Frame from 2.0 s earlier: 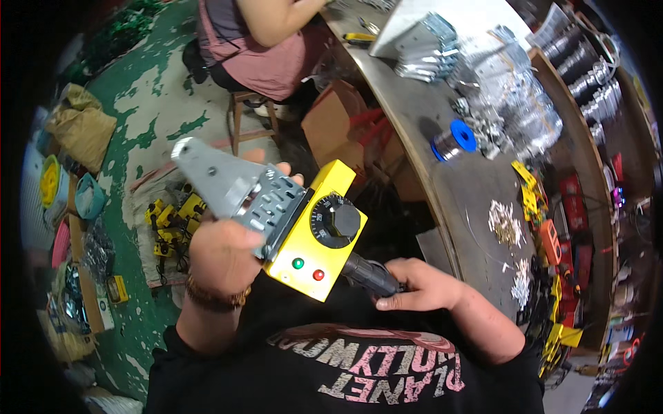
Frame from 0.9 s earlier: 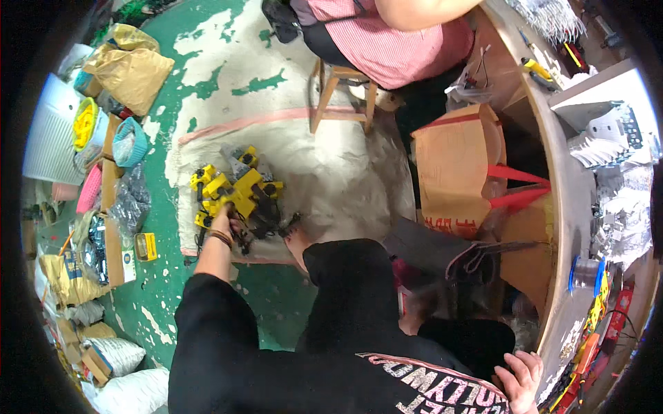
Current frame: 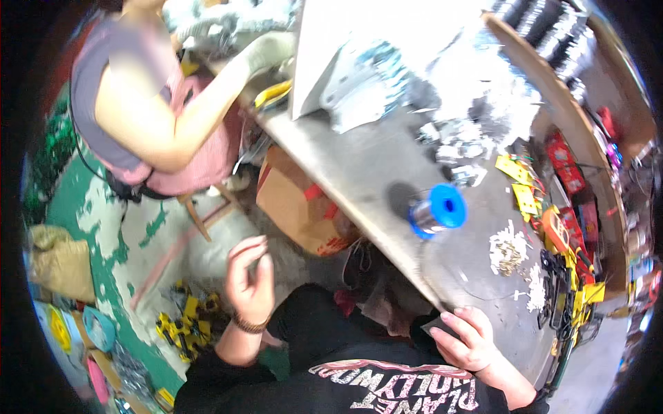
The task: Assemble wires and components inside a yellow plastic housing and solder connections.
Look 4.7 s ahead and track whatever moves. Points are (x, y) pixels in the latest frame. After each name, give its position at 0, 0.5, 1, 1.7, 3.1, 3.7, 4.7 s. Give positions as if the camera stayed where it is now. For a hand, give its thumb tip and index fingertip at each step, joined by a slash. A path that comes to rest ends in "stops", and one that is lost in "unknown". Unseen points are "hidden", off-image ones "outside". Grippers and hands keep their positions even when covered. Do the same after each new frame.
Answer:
perforated silver heating plate: hidden hidden (506, 366) (509, 345) (500, 361) (507, 367) (514, 349)
black rectangular plastic spacer: hidden hidden (544, 293) (529, 360) hidden hidden hidden
black smartphone: hidden (562, 303) (562, 303) (562, 303) (560, 303) (628, 239) (596, 121)
string of yellow beads: hidden (549, 348) (549, 348) (549, 348) (549, 348) (601, 295) (608, 160)
left hand: (269, 260)/(258, 243) (319, 74)/(296, 46) (493, 382)/(521, 358) (513, 351)/(512, 350) (488, 361)/(510, 337) (488, 374)/(498, 365) (491, 364)/(501, 358)
right hand: (442, 341)/(435, 332) (522, 387)/(528, 382) (541, 304)/(543, 297) (527, 369)/(529, 359) (549, 308)/(561, 303) (635, 251)/(629, 234) (597, 127)/(605, 123)

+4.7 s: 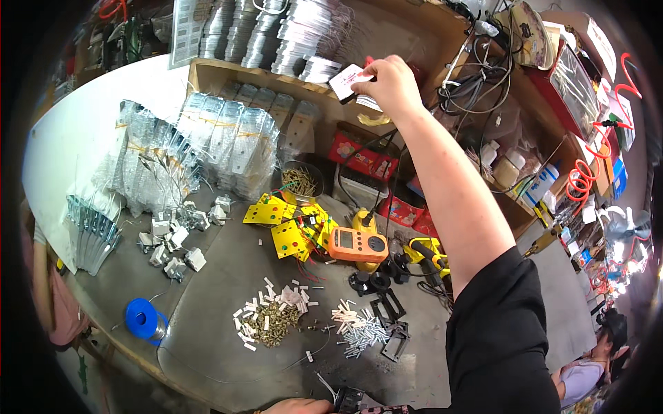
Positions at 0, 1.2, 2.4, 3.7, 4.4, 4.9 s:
perforated silver heating plate: (357, 401) (348, 399) (386, 398) (381, 394) (376, 401) (377, 402)
string of yellow beads: (373, 119) hidden (352, 129) stops
beige jar with white lid: (508, 169) (509, 166) (442, 376) (436, 364) (509, 329) (514, 329)
left hand: outside outside outside/(357, 401) outside/(369, 373) outside/(346, 384) outside/(345, 381)
right hand: (353, 90)/(367, 75) (506, 152)/(524, 157) (442, 391)/(460, 351) (435, 377)/(455, 344) (510, 325)/(526, 315) (485, 301)/(487, 293)

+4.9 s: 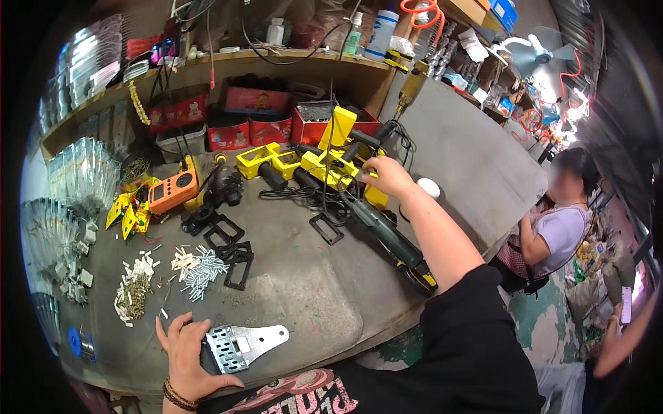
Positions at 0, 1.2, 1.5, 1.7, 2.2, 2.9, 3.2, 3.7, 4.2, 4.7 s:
perforated silver heating plate: (245, 345) (239, 345) (237, 348) (238, 349) (236, 351) (185, 400) (243, 354) (229, 360) (247, 351) (238, 348)
black rectangular plastic spacer: (208, 354) hidden hidden (206, 356) (202, 354) (165, 399) (188, 381) (213, 361) (229, 348) (224, 347)
yellow housing with black handle and cord: (327, 168) (375, 151) (396, 96) (412, 78) (448, 82) (131, 359) (161, 362) (193, 351) (204, 350) (207, 352)
yellow housing with black handle and cord: (338, 127) (338, 127) (338, 127) (381, 146) (370, 165) stops
left hand: (245, 387)/(205, 330) (228, 377)/(203, 332) (221, 375)/(200, 334) (221, 371)/(201, 331) (218, 363)/(200, 325) (79, 364)/(69, 346) (120, 367)/(118, 355) (155, 369)/(148, 348) (182, 361)/(178, 340) (208, 356)/(204, 352)
right hand: (364, 181)/(365, 171) (397, 132)/(394, 130) (426, 84)/(423, 83) (446, 73)/(443, 70) (466, 60)/(465, 60) (94, 325)/(74, 303) (202, 344)/(204, 331) (214, 358)/(200, 332) (256, 369)/(224, 318) (247, 369)/(213, 319)

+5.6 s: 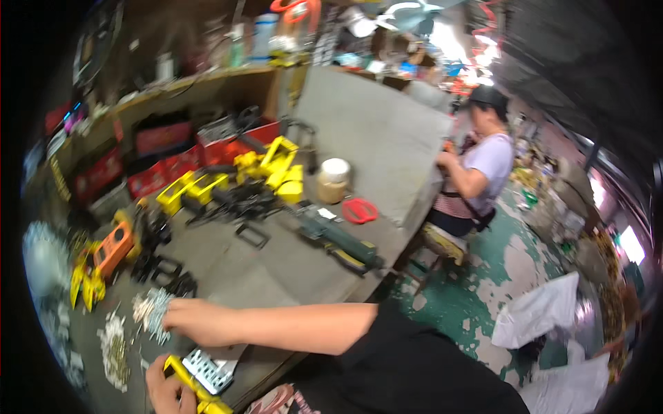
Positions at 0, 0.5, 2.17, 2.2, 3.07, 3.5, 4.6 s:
perforated silver heating plate: (210, 371) (228, 373) (225, 373) (226, 371) (227, 353) (226, 352) (227, 366)
yellow housing with black handle and cord: (192, 385) (203, 385) stops
left hand: (187, 387)/(183, 375) (204, 388)/(200, 390) (219, 377)/(190, 334) (218, 376)/(190, 335) (212, 372)/(193, 346) (212, 371)/(192, 345) (209, 377)/(190, 351)
right hand: (181, 333)/(172, 328) (218, 357)/(212, 354) (211, 343)/(204, 341) (207, 333)/(202, 331) (240, 383)/(231, 381) (243, 385)/(231, 382) (249, 353)/(237, 346)

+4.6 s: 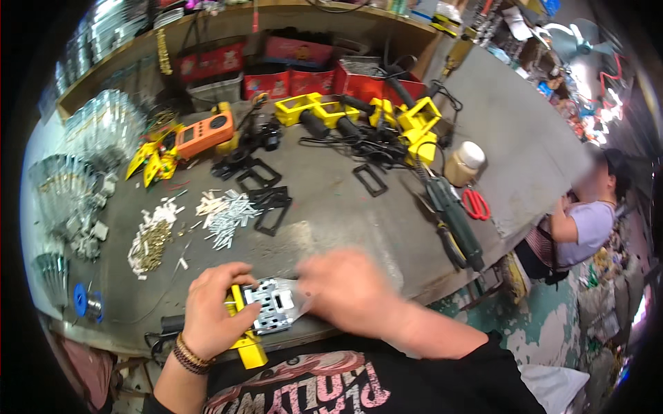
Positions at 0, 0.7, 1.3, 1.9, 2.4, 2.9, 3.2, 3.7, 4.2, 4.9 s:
perforated silver heating plate: (280, 303) (291, 296) (290, 295) (285, 294) (284, 294) (285, 296) (284, 293) (289, 303) stops
dark green electric screwdriver: (454, 220) (488, 213) (390, 276) (374, 281) (374, 282) (370, 285) (367, 282) (358, 253) (354, 251) (347, 251)
left hand: (250, 307)/(244, 272) (260, 305)/(252, 267) (258, 304)/(251, 268) (259, 303)/(250, 268) (260, 304)/(252, 270) (258, 305)/(250, 269) (259, 305)/(251, 269) (261, 308)/(249, 268) (262, 308)/(251, 268) (259, 309)/(240, 258)
right hand: (313, 299)/(307, 287) (508, 191)/(479, 167) (425, 252)/(406, 231) (405, 260)/(388, 237) (406, 261)/(390, 246) (402, 270)/(383, 251) (401, 269)/(381, 246) (393, 238)/(378, 214) (389, 236)/(375, 212) (383, 236)/(368, 221)

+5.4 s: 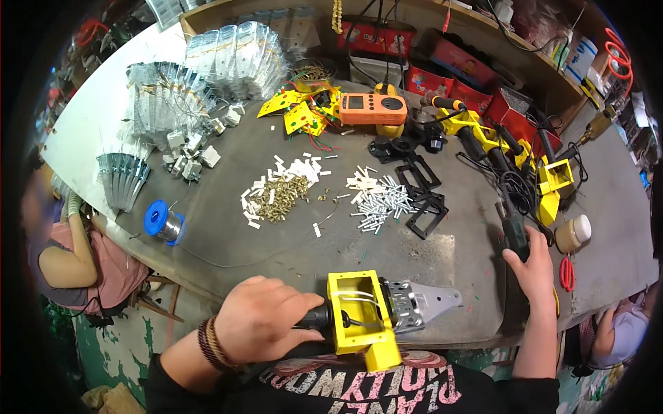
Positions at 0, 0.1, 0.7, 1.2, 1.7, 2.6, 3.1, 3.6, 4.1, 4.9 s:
perforated silver heating plate: (418, 303) (428, 310) (381, 312) (381, 312) (381, 312) (381, 305) (384, 289) (394, 295) (396, 291) (380, 303)
black rectangular plastic spacer: (387, 302) (385, 304) (367, 313) (367, 313) (367, 313) (369, 304) (366, 311) (365, 310) (367, 308) (367, 303)
yellow housing with black handle and cord: (358, 310) (359, 329) (338, 314) (338, 314) (338, 314) (346, 308) (351, 308) (351, 306) (354, 308) (356, 301)
dark green electric screwdriver: (515, 238) (515, 246) (499, 278) stops
small silver screw: hidden hidden (344, 188) (331, 151) (335, 139) (353, 279) hidden hidden hidden hidden
left hand: (315, 336)/(317, 302) (309, 344)/(309, 310) (336, 190)/(329, 186) (322, 155)/(320, 156) (328, 150)/(328, 147) (344, 283)/(341, 275) (373, 337)/(381, 266) (363, 337)/(382, 273) (361, 336)/(375, 267) (366, 325)/(370, 251)
right hand: (511, 255)/(529, 229) (512, 246)/(526, 221) (394, 225)/(389, 220) (388, 299)/(386, 292) (379, 288)/(371, 280) (376, 282)/(378, 277) (379, 299)/(380, 287) (390, 329)/(389, 324) (382, 332)/(378, 325) (381, 288)/(381, 288)

